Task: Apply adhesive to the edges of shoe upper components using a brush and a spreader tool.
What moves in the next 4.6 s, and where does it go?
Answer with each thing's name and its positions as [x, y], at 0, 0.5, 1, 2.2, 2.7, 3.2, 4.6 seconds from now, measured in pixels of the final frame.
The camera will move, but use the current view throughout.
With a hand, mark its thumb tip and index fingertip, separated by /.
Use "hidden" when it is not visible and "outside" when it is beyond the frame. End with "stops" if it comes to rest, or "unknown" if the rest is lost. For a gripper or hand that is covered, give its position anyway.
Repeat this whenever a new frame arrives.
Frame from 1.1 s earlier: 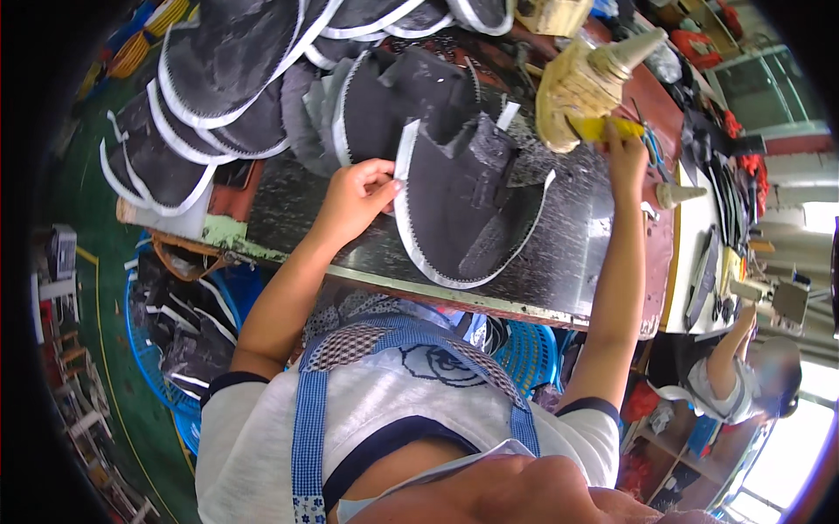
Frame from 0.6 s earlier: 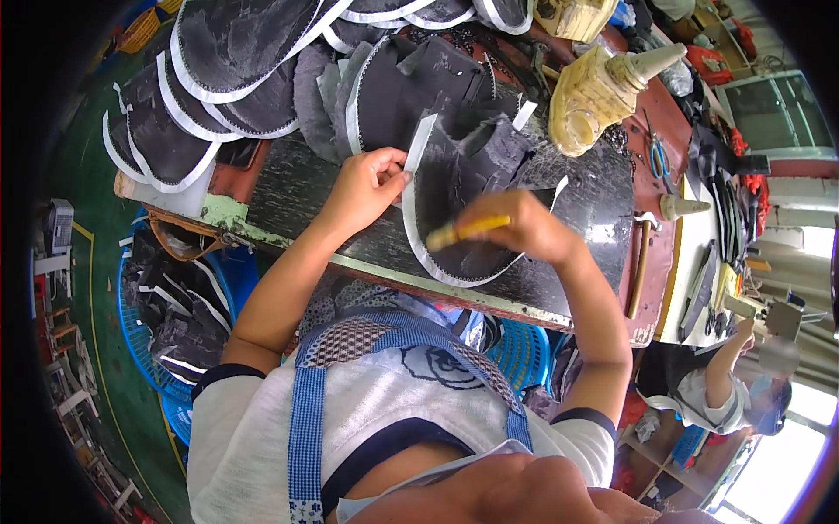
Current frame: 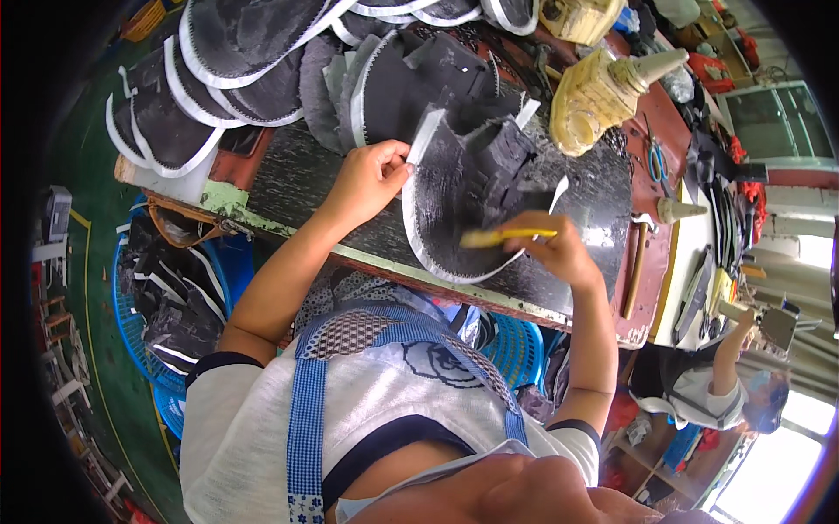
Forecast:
yellow-handled glue brush: [506, 237] [627, 152] [599, 163] [614, 131] [540, 142] [580, 190] [588, 159]
black shoe upper with white trim: [469, 196] [457, 172] [96, 284] [159, 260] stops
black shoe upper with white trim: [417, 84] [417, 84] [417, 84] [484, 224] [480, 213] [479, 218] [467, 169]
left hand: [410, 169]/[409, 159] [375, 164]/[376, 148] [104, 339]/[102, 340] [509, 192]/[533, 166] [472, 220]/[500, 183] [477, 203]/[496, 185] [437, 192]/[438, 108]
right hand: [514, 243]/[503, 230] [640, 165]/[630, 150] [620, 172]/[603, 164] [620, 128]/[611, 140] [540, 137]/[539, 139] [576, 175]/[572, 194] [596, 149]/[582, 157]

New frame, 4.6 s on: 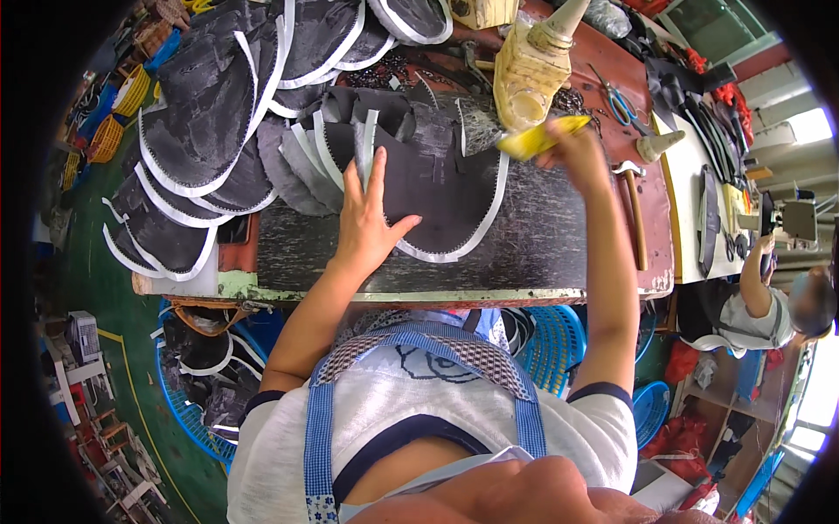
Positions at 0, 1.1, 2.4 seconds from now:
yellow-handled glue brush: [541, 136] [475, 175] [579, 146]
black shoe upper with white trim: [437, 186] [435, 180] [253, 237]
left hand: [412, 217]/[381, 147] [370, 182]/[362, 170] [205, 335]/[197, 333]
right hand: [544, 124]/[537, 136] [480, 173]/[472, 168] [600, 158]/[583, 149]

